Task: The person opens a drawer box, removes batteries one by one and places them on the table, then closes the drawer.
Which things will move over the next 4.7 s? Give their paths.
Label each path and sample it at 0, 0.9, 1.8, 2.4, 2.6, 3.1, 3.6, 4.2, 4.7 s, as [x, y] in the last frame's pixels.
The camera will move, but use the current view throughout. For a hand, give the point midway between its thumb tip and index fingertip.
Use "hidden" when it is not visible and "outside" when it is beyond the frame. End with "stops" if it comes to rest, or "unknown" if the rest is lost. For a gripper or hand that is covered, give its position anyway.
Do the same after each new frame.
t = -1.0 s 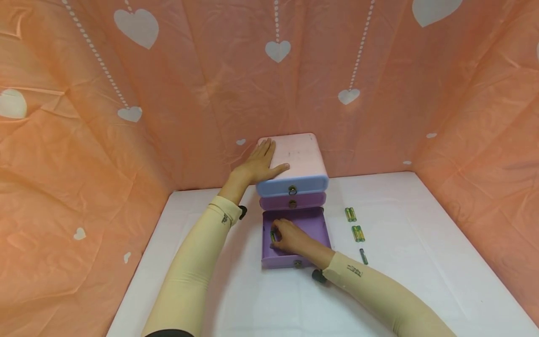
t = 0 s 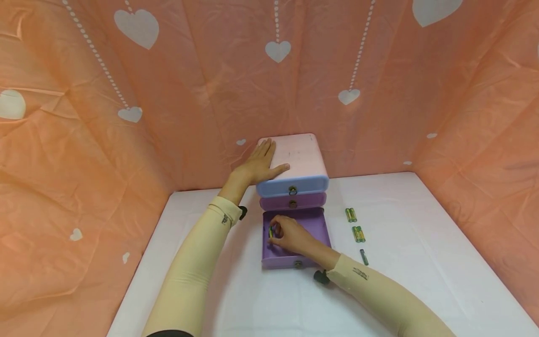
green and yellow battery: [271, 234] [280, 230] [304, 228] [323, 233] [331, 234] [346, 236] [362, 244] [370, 255] [368, 256]
right hand: [265, 235] [275, 234] [301, 231] [320, 237] [327, 238] [342, 241] [357, 250] [364, 260] [363, 260]

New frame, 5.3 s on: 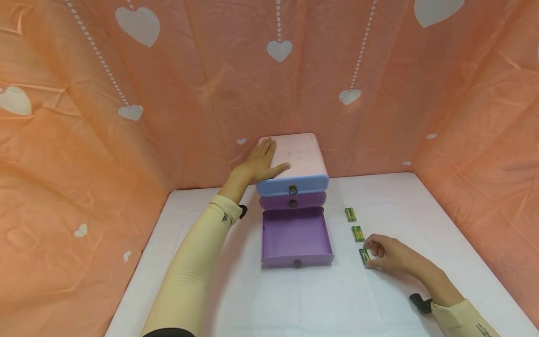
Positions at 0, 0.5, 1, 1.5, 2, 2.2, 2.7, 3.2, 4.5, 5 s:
right hand: [362, 260] [352, 254] [338, 262] [322, 274] [308, 278] [305, 277] [301, 279] [300, 278] [295, 275] [294, 274]

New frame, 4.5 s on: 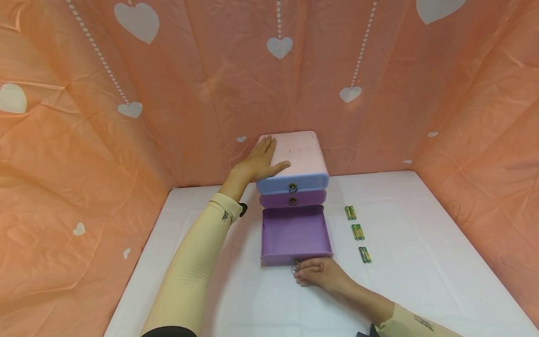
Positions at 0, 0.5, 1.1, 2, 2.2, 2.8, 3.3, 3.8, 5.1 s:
purple plastic drawer: [296, 237] [296, 237] [296, 237] [295, 232] [295, 230] [294, 227] [294, 224] [294, 220] [293, 216]
right hand: [295, 273] [294, 271] [294, 270] [292, 258] [292, 255] [292, 245] [291, 239] [290, 233] [289, 222]

